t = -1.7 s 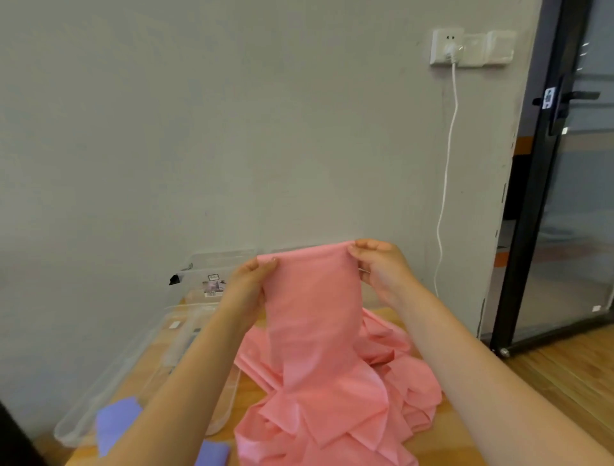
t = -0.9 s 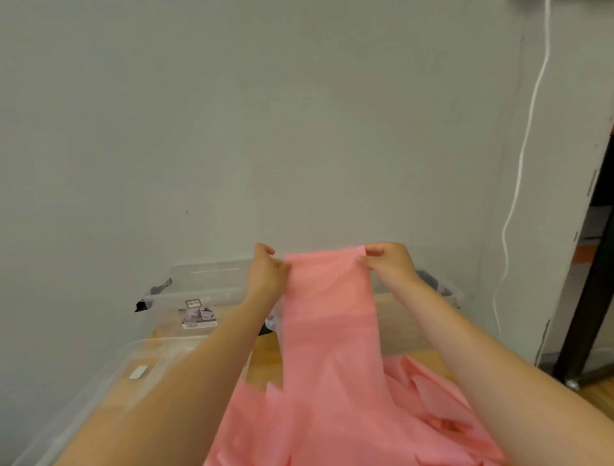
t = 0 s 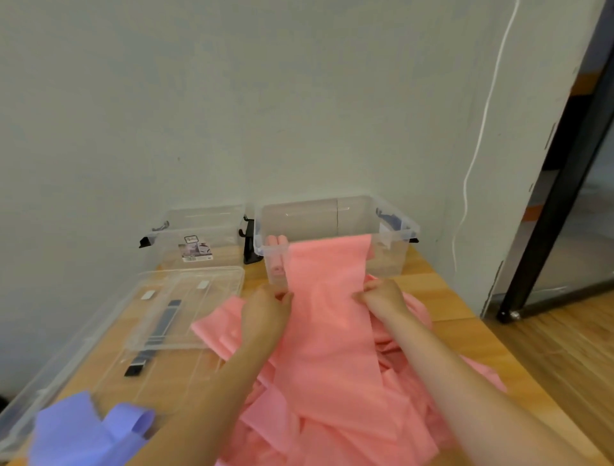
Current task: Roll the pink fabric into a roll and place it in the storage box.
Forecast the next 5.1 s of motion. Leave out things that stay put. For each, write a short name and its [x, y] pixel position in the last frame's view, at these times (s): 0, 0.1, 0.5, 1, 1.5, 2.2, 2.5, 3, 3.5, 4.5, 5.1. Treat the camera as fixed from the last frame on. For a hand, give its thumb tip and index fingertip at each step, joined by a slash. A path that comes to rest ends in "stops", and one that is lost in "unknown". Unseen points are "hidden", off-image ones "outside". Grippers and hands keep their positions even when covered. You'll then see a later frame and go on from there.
pink fabric strip: [329, 331] [333, 331] [345, 313] [336, 302] [335, 332] [315, 298] [315, 306] [335, 326] [340, 376] [351, 425] [337, 373]
left hand: [288, 297]/[291, 306] [280, 279]/[288, 288] [320, 280]/[315, 283] [292, 238]/[293, 240] [307, 301]/[292, 299] [294, 197]/[297, 196] [281, 226]/[283, 226] [282, 222]/[273, 212] outside/[307, 429] outside [303, 362]/[286, 330]
right hand: [353, 298]/[360, 303] [354, 276]/[358, 283] [347, 240]/[344, 222] [344, 211]/[339, 212] [358, 293]/[359, 292] [344, 225]/[347, 242] [332, 250]/[328, 252] [355, 227]/[366, 215] outside/[328, 457] outside/[410, 464] [378, 340]/[382, 310]

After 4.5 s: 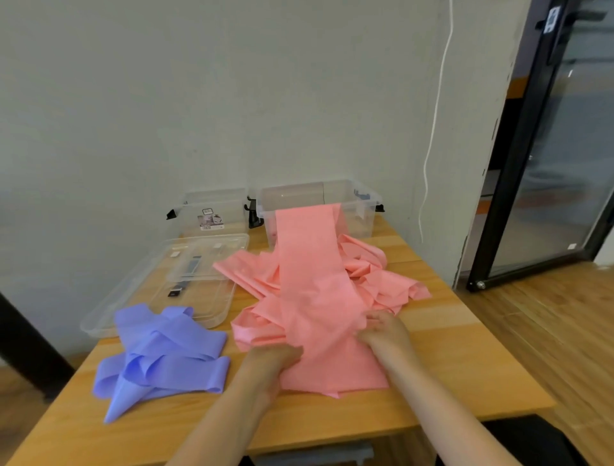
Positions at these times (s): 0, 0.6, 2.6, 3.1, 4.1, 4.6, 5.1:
pink fabric strip: [319, 298] [313, 280] [319, 284] [320, 287] [316, 287] [317, 299] [319, 312]
left hand: [308, 349]/[298, 343] [291, 271]/[280, 255] [292, 312]/[305, 301] [321, 306]/[315, 280] [347, 400]/[342, 344] [321, 388]/[320, 387] [319, 403]/[311, 401]
right hand: [354, 333]/[355, 321] [340, 259]/[345, 243] [371, 327]/[364, 312] [361, 325]/[346, 308] [346, 379]/[331, 330] [360, 359]/[350, 337] [358, 398]/[362, 405]

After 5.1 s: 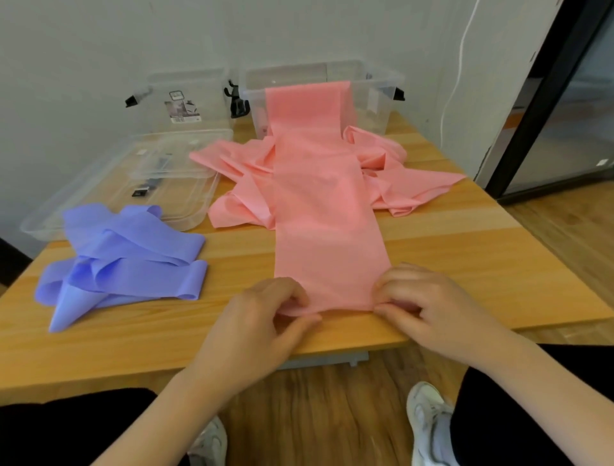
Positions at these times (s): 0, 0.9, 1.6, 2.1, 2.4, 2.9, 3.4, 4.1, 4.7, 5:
left hand: [320, 312]/[310, 309] [307, 293]/[299, 301] [295, 284]/[294, 287] [295, 289]/[291, 289] [295, 282]/[291, 278] [289, 276]/[287, 271] [292, 278]/[293, 272] [297, 286]/[299, 287] [300, 285]/[297, 281] [294, 272]/[293, 266]
right hand: [370, 306]/[372, 315] [376, 286]/[373, 295] [378, 277]/[373, 283] [378, 280]/[372, 281] [381, 278]/[377, 279] [374, 272]/[374, 270] [380, 270]/[376, 269] [380, 287]/[381, 287] [379, 279]/[373, 276] [376, 268]/[378, 263]

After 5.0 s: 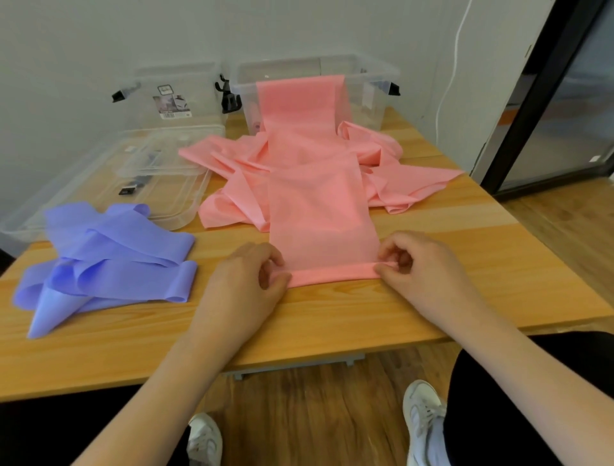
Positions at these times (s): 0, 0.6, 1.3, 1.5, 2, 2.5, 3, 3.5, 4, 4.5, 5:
left hand: [287, 272]/[286, 266] [282, 272]/[284, 268] [287, 275]/[291, 267] [282, 268]/[285, 263] [287, 273]/[285, 259] [285, 270]/[283, 262] [277, 263]/[279, 255] [279, 264]/[282, 262] [288, 277]/[286, 267] [284, 275]/[284, 268] [279, 271]/[279, 265]
right hand: [372, 266]/[374, 262] [374, 263]/[375, 265] [375, 256]/[373, 258] [377, 261]/[374, 259] [376, 268]/[370, 261] [377, 258]/[371, 251] [385, 254]/[379, 238] [380, 254]/[375, 254] [373, 272]/[370, 262] [374, 266]/[369, 262] [374, 263]/[369, 260]

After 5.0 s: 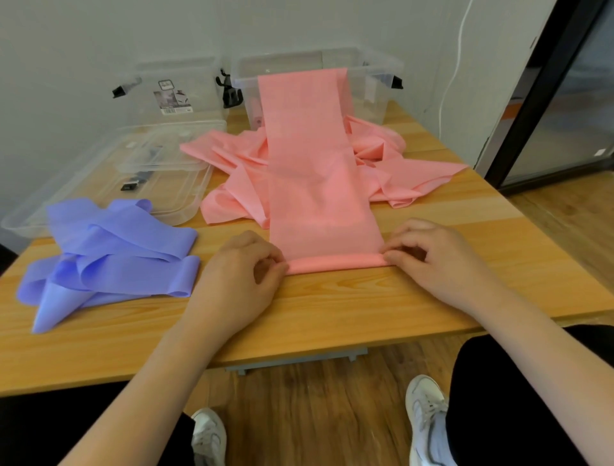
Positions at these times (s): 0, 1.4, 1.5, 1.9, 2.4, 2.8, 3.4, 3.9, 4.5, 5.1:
left hand: [282, 266]/[283, 260] [284, 266]/[289, 259] [283, 264]/[286, 256] [286, 266]/[285, 262] [289, 275]/[292, 269] [282, 264]/[281, 253] [286, 269]/[289, 261] [278, 266]/[284, 251] [287, 270]/[292, 260] [286, 271]/[295, 259]
right hand: [378, 257]/[373, 254] [383, 250]/[377, 244] [383, 248]/[371, 244] [380, 254]/[370, 247] [378, 259]/[382, 262] [378, 254]/[368, 249] [374, 254]/[375, 249] [378, 252]/[378, 251] [382, 250]/[374, 245] [386, 249]/[367, 223]

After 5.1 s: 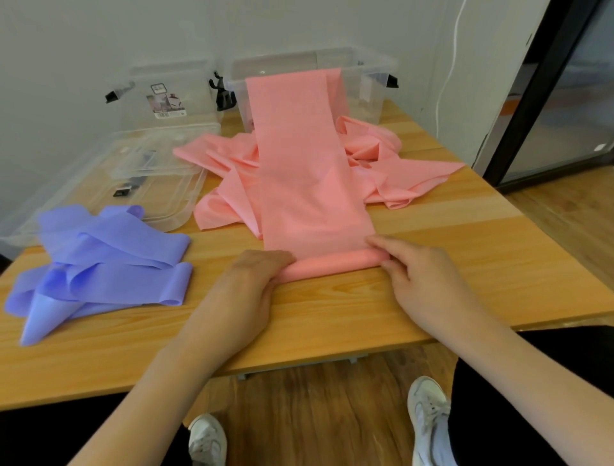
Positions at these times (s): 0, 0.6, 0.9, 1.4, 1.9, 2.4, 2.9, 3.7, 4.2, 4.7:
left hand: [280, 277]/[289, 264] [274, 267]/[289, 259] [285, 282]/[290, 272] [288, 283]/[288, 271] [287, 284]/[290, 268] [285, 283]/[288, 266] [284, 279]/[283, 267] [297, 290]/[290, 279] [280, 270]/[286, 267] [289, 277]/[283, 275]
right hand: [382, 252]/[362, 226] [378, 252]/[365, 254] [371, 264]/[367, 257] [373, 258]/[369, 252] [374, 259]/[369, 252] [378, 252]/[370, 244] [377, 256]/[368, 247] [373, 263]/[368, 261] [366, 272]/[362, 260] [368, 286]/[370, 269]

